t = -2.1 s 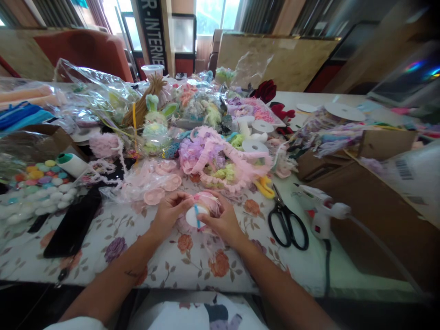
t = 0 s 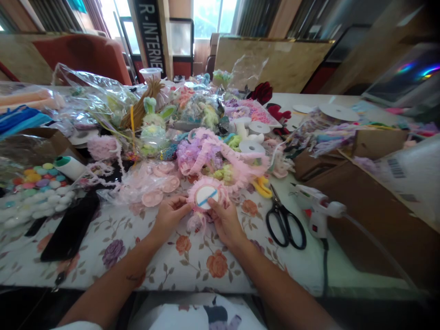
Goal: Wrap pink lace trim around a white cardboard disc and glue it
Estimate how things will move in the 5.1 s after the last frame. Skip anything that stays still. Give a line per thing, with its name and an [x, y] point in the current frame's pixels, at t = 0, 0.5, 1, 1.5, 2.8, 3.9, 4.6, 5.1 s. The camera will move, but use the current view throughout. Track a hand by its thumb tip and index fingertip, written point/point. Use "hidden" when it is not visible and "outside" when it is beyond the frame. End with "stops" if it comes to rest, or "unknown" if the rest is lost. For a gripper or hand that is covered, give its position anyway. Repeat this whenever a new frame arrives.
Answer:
white disc with pink lace trim and blue tape: [206, 198] [205, 199] [196, 204] [159, 210] [189, 219] stops
bundle of pink, purple and green fluffy yarn: [212, 158] [212, 158] [212, 158] [212, 158] [217, 161] [225, 160] [224, 160] [230, 123]
left hand: [195, 203]/[192, 207] [194, 203]/[191, 206] [195, 202]/[189, 188] [163, 200]/[159, 200] [196, 138]/[202, 138] [191, 171]/[203, 148] [210, 147]/[208, 140] [216, 111]/[218, 112]
right hand: [208, 198]/[212, 190] [206, 200]/[208, 193] [201, 206]/[204, 193] [208, 237]/[202, 236] [242, 175]/[238, 174] [234, 176]/[245, 164] [235, 180]/[245, 163] [245, 115]/[244, 113]

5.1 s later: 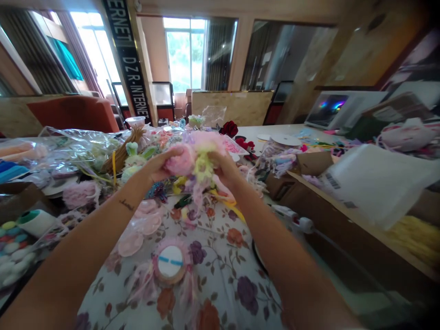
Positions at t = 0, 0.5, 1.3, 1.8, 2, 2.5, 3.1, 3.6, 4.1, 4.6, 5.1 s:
bundle of pink, purple and green fluffy yarn: [197, 160] [194, 151] [191, 179] [195, 183] [193, 182] [196, 187] [200, 186] stops
short pink lace strip: hidden hidden hidden hidden hidden [214, 203] [225, 203] [219, 203] [222, 187] [217, 197] [211, 219]
left hand: [183, 152]/[186, 152] [182, 140]/[184, 141] [183, 192]/[182, 182] [181, 190]/[180, 181] [182, 188]/[179, 181] [183, 191]/[182, 184] [223, 201]/[223, 200] [221, 195]/[220, 196] [227, 170]/[223, 173] [220, 185]/[220, 187] [185, 219]/[180, 219]

